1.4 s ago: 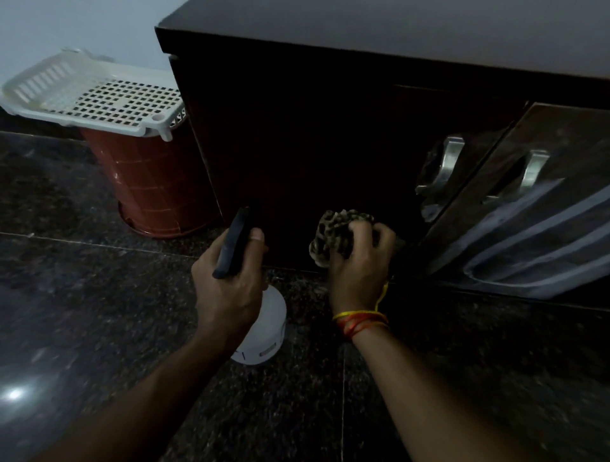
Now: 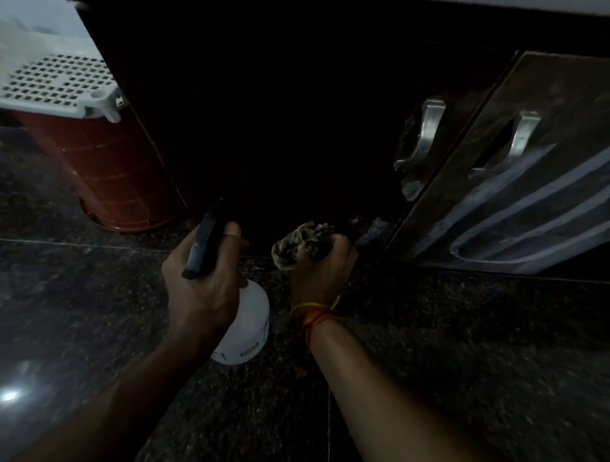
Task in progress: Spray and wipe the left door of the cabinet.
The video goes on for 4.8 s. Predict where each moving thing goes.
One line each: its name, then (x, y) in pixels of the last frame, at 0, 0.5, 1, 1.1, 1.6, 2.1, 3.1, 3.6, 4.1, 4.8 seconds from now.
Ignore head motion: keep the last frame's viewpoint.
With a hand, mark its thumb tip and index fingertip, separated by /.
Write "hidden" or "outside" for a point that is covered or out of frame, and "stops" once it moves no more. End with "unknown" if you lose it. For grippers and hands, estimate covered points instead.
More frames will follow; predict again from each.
white spray bottle with black trigger head: (246, 319) (251, 319) (254, 320) (253, 321) (263, 321) (280, 305) (339, 323) (351, 313) (353, 309) (346, 305)
checkered cleaning cloth: (301, 244) (300, 252) (330, 263) (343, 264) (348, 243) (354, 227) (384, 200) (421, 187) (421, 167) (391, 166)
left hand: (228, 219)/(238, 228) (232, 221)/(245, 233) (241, 221)/(246, 224) (237, 224)/(248, 230) (254, 219)/(260, 227) (268, 187)/(276, 212) (311, 198)/(312, 230) (317, 182)/(316, 219) (315, 177)/(321, 210) (309, 187)/(310, 220)
right hand: (308, 244)/(323, 242) (309, 252)/(325, 247) (337, 265)/(347, 262) (346, 268)/(358, 264) (350, 249)/(370, 238) (357, 231)/(375, 221) (390, 203)/(414, 186) (433, 191)/(445, 156) (449, 166)/(473, 134) (405, 137)/(443, 143)

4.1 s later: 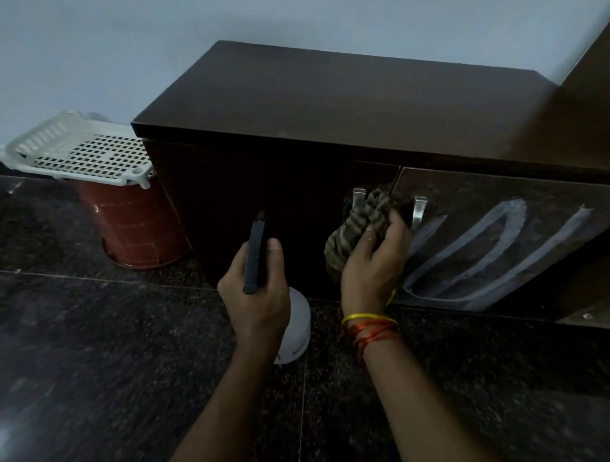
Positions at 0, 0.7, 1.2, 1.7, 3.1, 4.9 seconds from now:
white spray bottle with black trigger head: (296, 324) (296, 323) (294, 317) (292, 313) (334, 316) (329, 332)
checkered cleaning cloth: (356, 229) (337, 227) (340, 214) (349, 214) (364, 206) (336, 295)
left hand: (274, 240)/(280, 259) (272, 245)/(277, 264) (266, 235)/(272, 257) (261, 230)/(271, 251) (309, 229)/(312, 252) (309, 253)/(312, 257)
right hand: (373, 229)/(388, 208) (344, 209)/(371, 213) (350, 196)/(369, 190) (352, 206)/(382, 182) (376, 204)/(379, 184) (345, 300)/(355, 306)

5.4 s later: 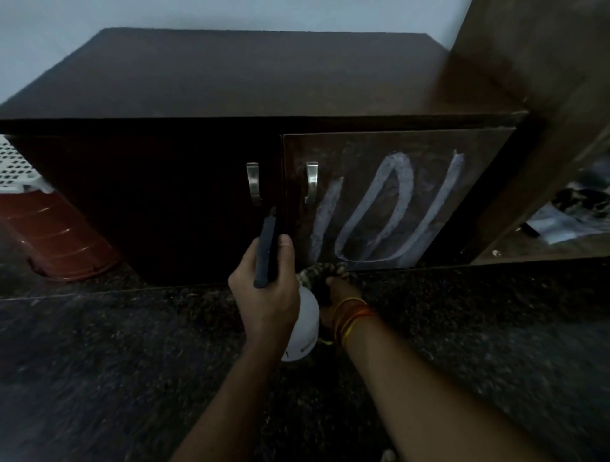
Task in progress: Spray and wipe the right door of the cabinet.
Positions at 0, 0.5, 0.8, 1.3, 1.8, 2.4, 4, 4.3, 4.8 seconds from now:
white spray bottle with black trigger head: (305, 322) (340, 336) (351, 337) (384, 333) (403, 346) (349, 396) hidden (273, 317) (277, 316)
checkered cleaning cloth: (320, 279) (371, 248) (393, 247) (437, 239) (470, 246) (447, 263) hidden (298, 278) (298, 260)
left hand: (284, 235)/(292, 253) (327, 246)/(334, 270) (343, 250)/(343, 275) (375, 246)/(376, 274) (424, 260)/(406, 288) (379, 318)/(372, 340) unknown
right hand: (319, 282)/(320, 280) (377, 250)/(386, 239) (405, 244)/(414, 235) (447, 237)/(458, 224) (479, 245)/(496, 234) (462, 254)/(474, 246) unknown

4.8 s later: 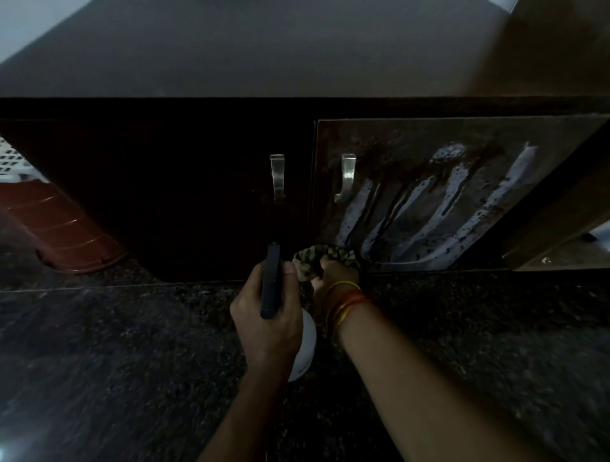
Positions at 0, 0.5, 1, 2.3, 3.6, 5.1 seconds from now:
white spray bottle with black trigger head: (306, 341) (307, 334) (298, 338) (306, 324) (304, 323) (345, 318)
checkered cleaning cloth: (320, 260) (331, 247) (337, 228) (339, 150) (342, 168) (386, 187)
left hand: (294, 264)/(304, 265) (292, 255)/(302, 255) (280, 251)/(290, 255) (282, 240)/(288, 253) (283, 244)/(290, 256) (326, 236)/(337, 235)
right hand: (321, 257)/(336, 257) (328, 241)/(349, 237) (336, 219)/(355, 215) (340, 181)/(326, 153) (326, 198)/(356, 154) (387, 212)/(386, 185)

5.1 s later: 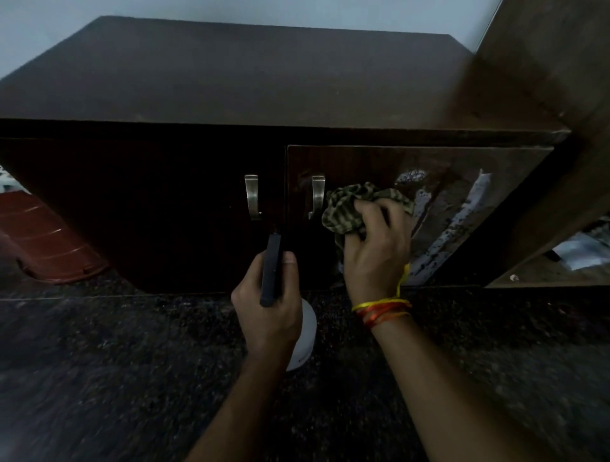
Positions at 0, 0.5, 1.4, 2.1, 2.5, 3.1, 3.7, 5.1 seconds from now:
white spray bottle with black trigger head: (306, 331) (296, 333) (266, 332) (274, 330) (294, 332) (305, 326) (305, 325) hidden
checkered cleaning cloth: (355, 207) (332, 208) (307, 195) (313, 213) (345, 184) (350, 202) (347, 239) hidden
left hand: (292, 252)/(302, 252) (281, 255)/(288, 267) (249, 252)/(258, 259) (255, 248)/(264, 263) (279, 249)/(289, 256) (291, 244)/(302, 249) (291, 249)/(301, 250) unknown
right hand: (356, 230)/(354, 205) (315, 226)/(340, 197) (309, 185)/(331, 175) (324, 226)/(315, 194) (335, 210)/(354, 169) (373, 219)/(363, 179) (362, 256)/(359, 227) unknown

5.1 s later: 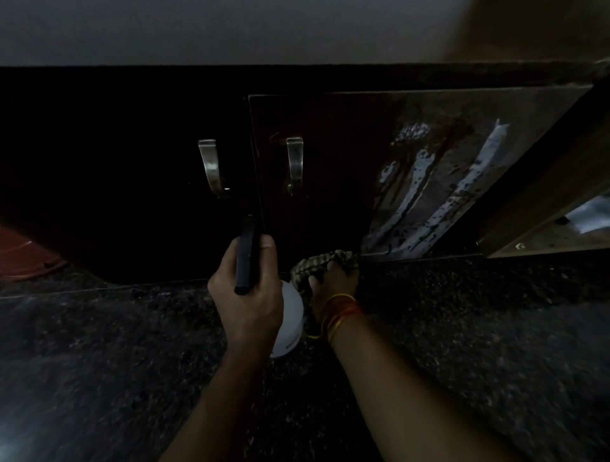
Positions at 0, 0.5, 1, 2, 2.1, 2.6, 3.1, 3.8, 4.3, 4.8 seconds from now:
white spray bottle with black trigger head: hidden hidden (304, 316) (341, 331) (337, 332) (342, 326) (359, 324) (388, 323) (374, 317) (359, 306)
checkered cleaning cloth: hidden hidden (334, 258) (369, 207) (377, 178) (380, 160) (433, 117) (431, 134) (424, 161) (414, 176)

